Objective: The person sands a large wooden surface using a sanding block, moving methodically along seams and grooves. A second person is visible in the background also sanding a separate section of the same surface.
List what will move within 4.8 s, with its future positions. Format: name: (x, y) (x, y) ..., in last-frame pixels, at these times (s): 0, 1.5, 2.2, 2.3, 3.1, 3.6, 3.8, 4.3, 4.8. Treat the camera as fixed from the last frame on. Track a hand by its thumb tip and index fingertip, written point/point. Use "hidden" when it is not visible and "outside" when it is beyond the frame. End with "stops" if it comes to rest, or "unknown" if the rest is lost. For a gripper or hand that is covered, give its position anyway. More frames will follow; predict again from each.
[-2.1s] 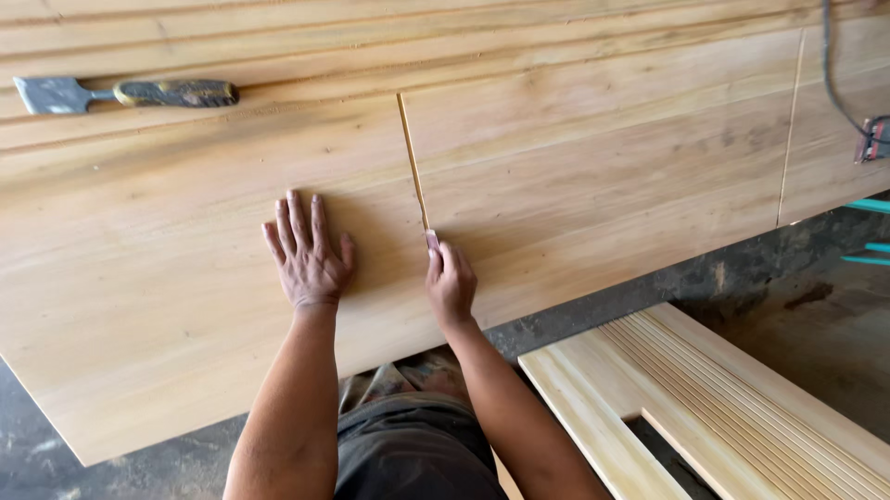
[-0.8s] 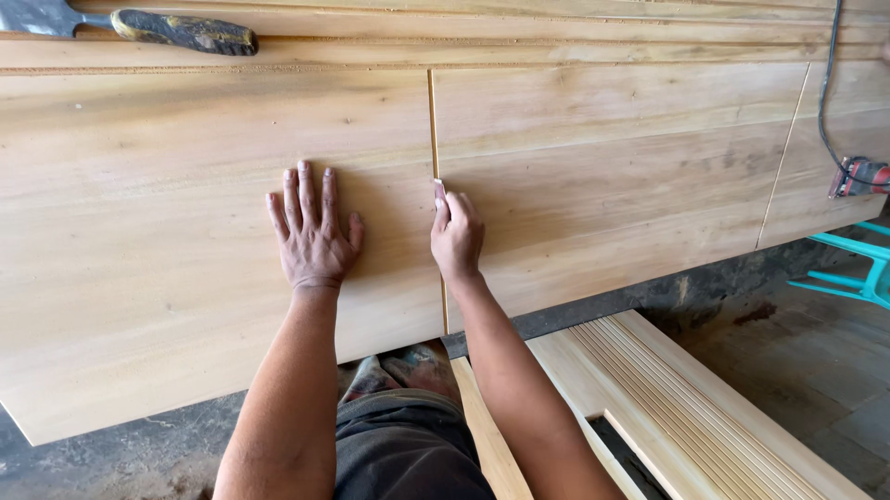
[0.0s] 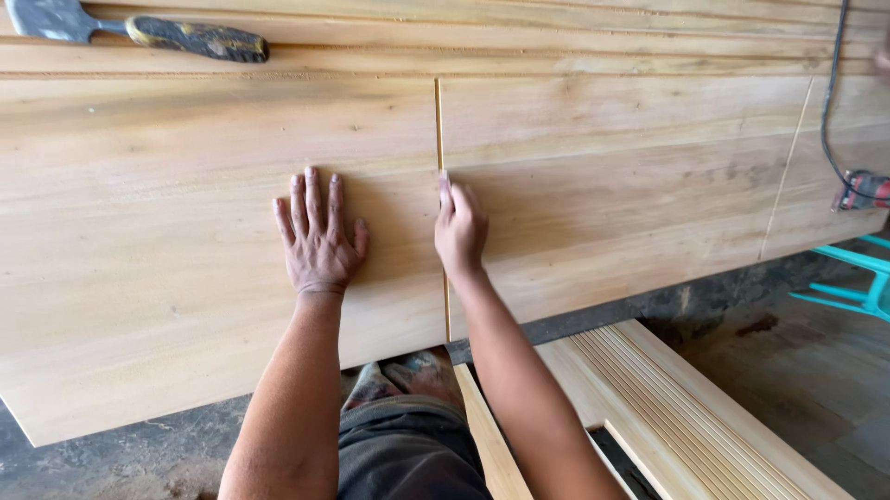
small reddish-brown sanding block: (444, 183) (449, 293) (439, 109) (439, 165) (448, 288) (451, 236) (452, 244) (451, 233) (442, 98)
right hand: (445, 191)/(446, 199) (448, 289)/(447, 285) (439, 119)/(441, 126) (442, 173)/(442, 176) (446, 295)/(447, 287) (450, 240)/(453, 237) (452, 246)/(454, 246) (450, 243)/(447, 242) (442, 120)/(443, 125)

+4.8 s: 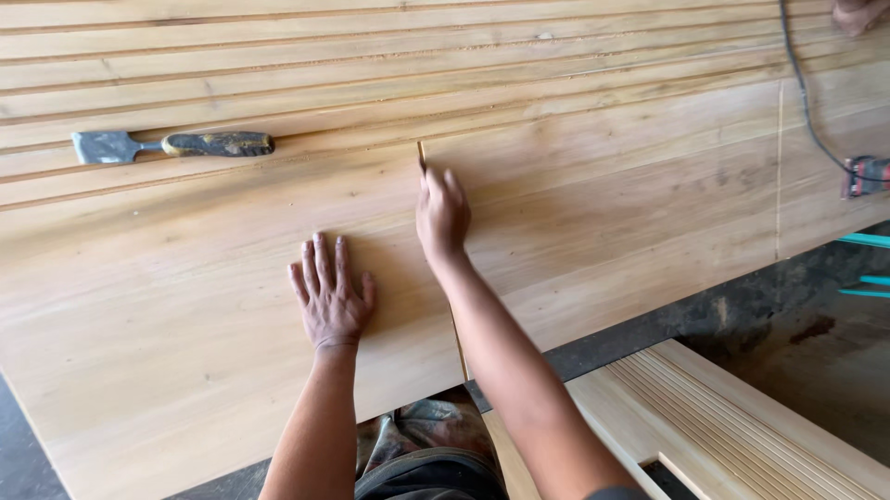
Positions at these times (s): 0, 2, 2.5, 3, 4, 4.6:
small reddish-brown sanding block: (423, 167) (567, 430) (608, 456) (662, 449) (750, 297) (803, 264)
right hand: (425, 185)/(428, 188) (566, 431)/(568, 440) (610, 457)/(607, 456) (671, 441)/(671, 425) (759, 309)/(756, 288) (798, 275)/(810, 258)

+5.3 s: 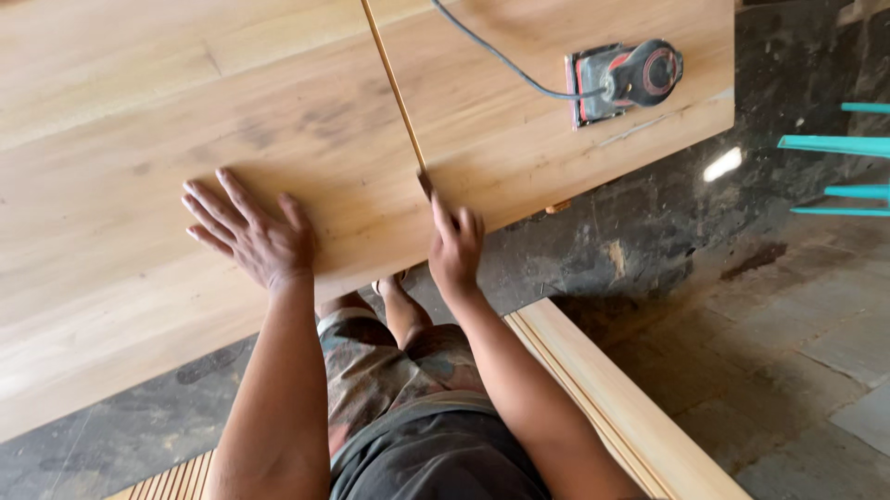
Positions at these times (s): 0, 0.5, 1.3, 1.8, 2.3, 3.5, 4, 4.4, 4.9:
small reddish-brown sanding block: (428, 190) (429, 213) (408, 155) (416, 164) (410, 152) (409, 148) (413, 130) (433, 177) (421, 185)
right hand: (443, 227)/(438, 200) (435, 222)/(430, 192) (421, 186)/(414, 153) (422, 185)/(414, 150) (418, 175)/(411, 141) (415, 171)/(407, 134) (420, 144)/(425, 112) (441, 200)/(447, 174) (429, 203)/(427, 174)

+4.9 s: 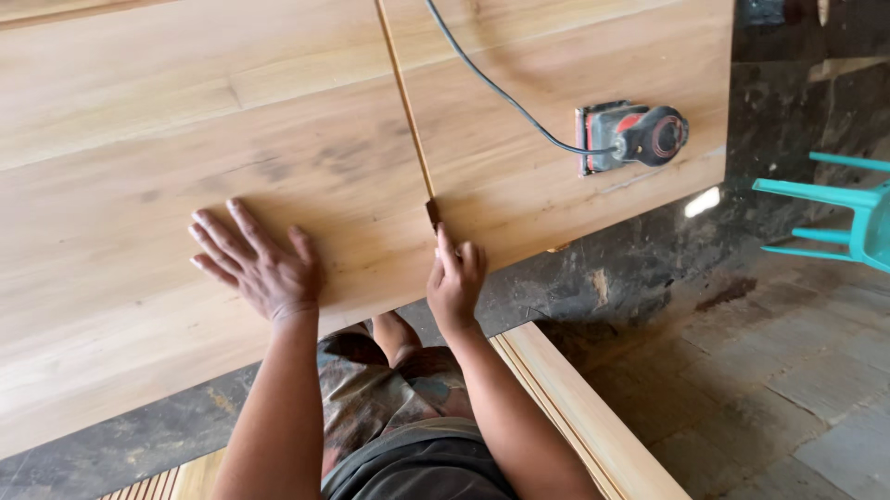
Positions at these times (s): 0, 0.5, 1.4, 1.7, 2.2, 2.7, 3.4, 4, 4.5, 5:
small reddish-brown sanding block: (435, 218) (395, 89) (395, 50) outside (393, 6) (394, 60) outside (404, 59) (428, 145) (432, 144)
left hand: (294, 219)/(223, 194) (279, 222)/(202, 194) (288, 218)/(218, 189) (290, 218)/(217, 189) (296, 214)/(226, 186) (297, 213)/(230, 187) (298, 220)/(231, 194) stops
right hand: (441, 235)/(442, 208) (410, 148)/(405, 117) (402, 61)/(402, 29) (397, 38)/outside (407, 49)/(414, 10) (406, 88)/(398, 35) (399, 54)/(391, 10) (423, 121)/(419, 84) (439, 193)/(447, 160) (431, 154)/(443, 158)

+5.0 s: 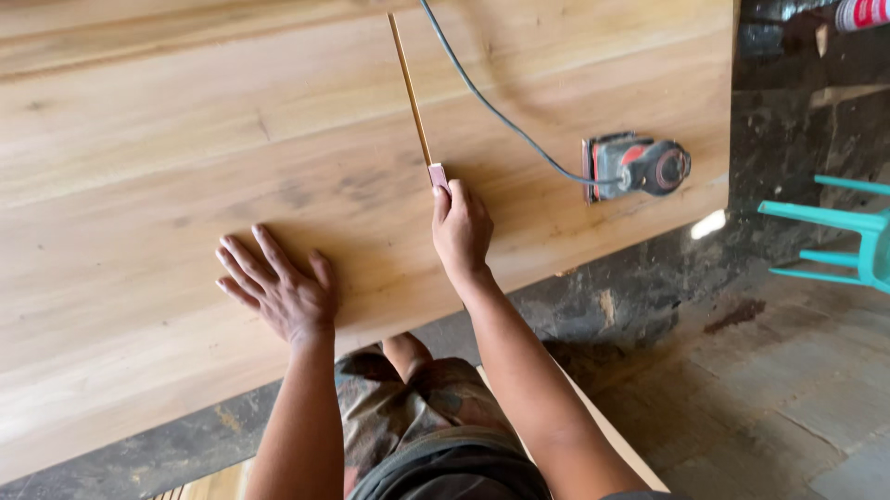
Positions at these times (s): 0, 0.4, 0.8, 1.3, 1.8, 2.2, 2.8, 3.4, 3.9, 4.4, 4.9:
small reddish-brown sanding block: (438, 178) (401, 54) (394, 18) (397, 28) (444, 223) (451, 240) (444, 222) (449, 244) (432, 183) (423, 146) (240, 28)
right hand: (437, 187)/(449, 191) (405, 73)/(412, 87) (400, 37)/(404, 43) (404, 54)/(410, 59) (447, 226)/(453, 239) (452, 246)/(459, 257) (453, 245)/(457, 251) (448, 242)/(452, 246) (434, 184)/(441, 196) (423, 149)/(431, 157) (260, 45)/(269, 45)

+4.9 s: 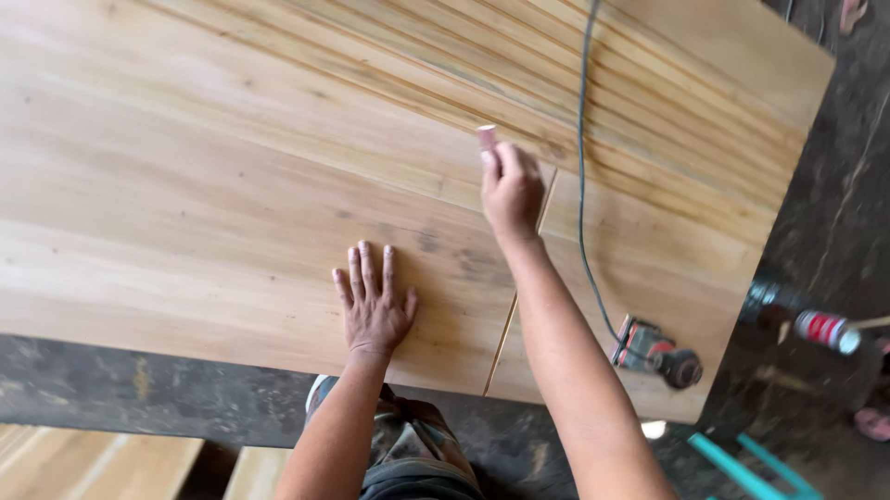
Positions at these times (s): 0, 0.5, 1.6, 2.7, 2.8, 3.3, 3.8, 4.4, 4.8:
small reddish-brown sanding block: (488, 142) (417, 116) (407, 109) (331, 74) (333, 73) (336, 83) (341, 82) (267, 56) (254, 50)
left hand: (413, 293)/(386, 250) (283, 161)/(228, 121) (274, 147)/(214, 108) (275, 142)/(217, 102) (273, 138)/(211, 96) (277, 144)/(220, 105) stops
right hand: (493, 157)/(497, 159) (429, 124)/(421, 111) (418, 116)/(404, 102) (358, 86)/(353, 78) (356, 84)/(351, 78) (355, 92)/(344, 82) (345, 78)/(332, 71) (290, 55)/(275, 46) (285, 54)/(275, 49)

